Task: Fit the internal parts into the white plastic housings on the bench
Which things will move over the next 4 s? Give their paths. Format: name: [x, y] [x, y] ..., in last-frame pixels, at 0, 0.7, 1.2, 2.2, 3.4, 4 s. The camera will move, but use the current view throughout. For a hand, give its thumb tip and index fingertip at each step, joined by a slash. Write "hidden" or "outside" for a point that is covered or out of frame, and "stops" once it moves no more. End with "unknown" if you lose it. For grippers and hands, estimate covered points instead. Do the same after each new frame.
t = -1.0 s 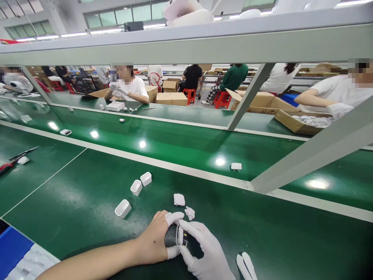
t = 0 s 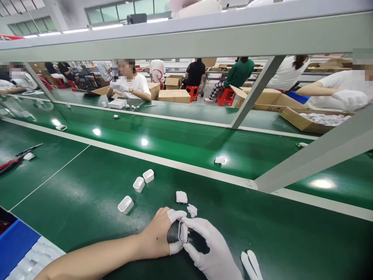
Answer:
white plastic housing: [182, 233] [181, 231] [181, 232] [183, 232] [174, 239] [174, 239]
white padded circuit module: [185, 233] [184, 232] [184, 232] [200, 222] [187, 237] [185, 241]
left hand: [179, 243]/[187, 217] [177, 243]/[187, 215] [177, 243]/[186, 216] [179, 241]/[186, 222] [184, 250]/[190, 223] [178, 252]/[188, 226]
right hand: [188, 239]/[184, 221] [189, 237]/[184, 222] [188, 238]/[184, 226] [204, 223]/[197, 208] [191, 228]/[177, 227] [193, 242]/[177, 224]

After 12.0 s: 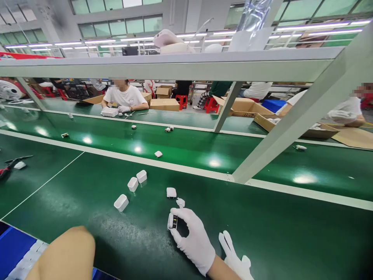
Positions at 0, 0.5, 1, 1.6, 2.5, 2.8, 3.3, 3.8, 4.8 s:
white padded circuit module: [158, 154] [158, 154] [158, 154] [158, 154] [145, 155] [161, 193] stops
right hand: [177, 225]/[172, 213] [179, 223]/[173, 210] [180, 221]/[176, 207] [179, 222]/[172, 205] [176, 225]/[172, 222] [177, 223]/[177, 206] [178, 223]/[171, 220] [179, 217]/[174, 224] [175, 218]/[174, 228]

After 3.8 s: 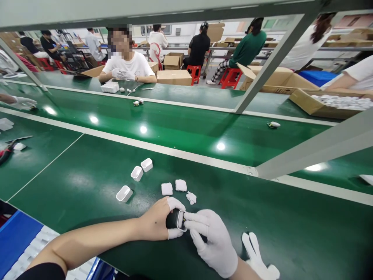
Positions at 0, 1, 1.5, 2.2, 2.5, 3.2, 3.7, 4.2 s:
white plastic housing: [181, 220] [181, 220] [182, 222] [189, 228] [189, 229] [185, 222] [183, 218] [188, 227]
left hand: [180, 232]/[184, 213] [182, 233]/[185, 215] [182, 234]/[186, 216] [184, 221]/[188, 232] [184, 227]/[189, 234] [181, 220]/[188, 227] [181, 231]/[183, 207] [178, 236]/[189, 220]
right hand: [192, 225]/[184, 231] [186, 224]/[184, 234] [186, 227]/[184, 239] [183, 226]/[181, 216] [182, 226]/[182, 216] [186, 230]/[186, 211] [188, 228]/[184, 207] [189, 231]/[182, 210]

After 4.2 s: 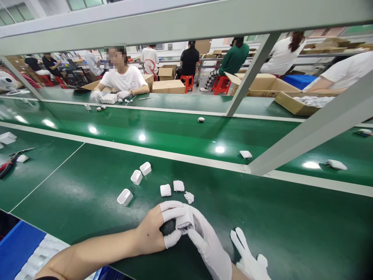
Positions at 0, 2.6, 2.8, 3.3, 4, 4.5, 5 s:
white plastic housing: [185, 220] outside [186, 273] [184, 231] [164, 164] [157, 142] [115, 136]
white padded circuit module: [245, 154] [245, 154] [245, 154] [245, 154] [245, 154] [172, 159] [163, 173]
left hand: [177, 230]/[185, 212] outside outside [172, 264]/[172, 262] [174, 141]/[172, 134] [169, 161]/[168, 155] [147, 168]/[150, 162]

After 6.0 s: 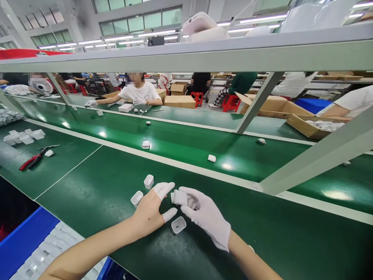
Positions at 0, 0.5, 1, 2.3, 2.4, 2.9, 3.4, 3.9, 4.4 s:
white padded circuit module: [180, 198] [191, 223] [200, 221] [187, 227] [187, 227] [187, 229] [187, 229] [188, 231] [188, 232]
white plastic housing: [178, 226] [180, 227] [179, 223] [184, 234] stops
left hand: [170, 207]/[175, 187] [190, 227]/[188, 209] [185, 238]/[190, 211] [186, 246]/[182, 229] [186, 246]/[182, 230] [185, 245]/[178, 231] [184, 245]/[179, 230] [184, 245]/[181, 231] [186, 243]/[184, 229]
right hand: [183, 205]/[178, 192] [195, 231]/[195, 212] [195, 221]/[197, 206] [195, 231]/[187, 215] [193, 231]/[185, 214] [192, 233]/[182, 216] [191, 233]/[184, 216] [188, 235]/[186, 218] [194, 236]/[193, 218]

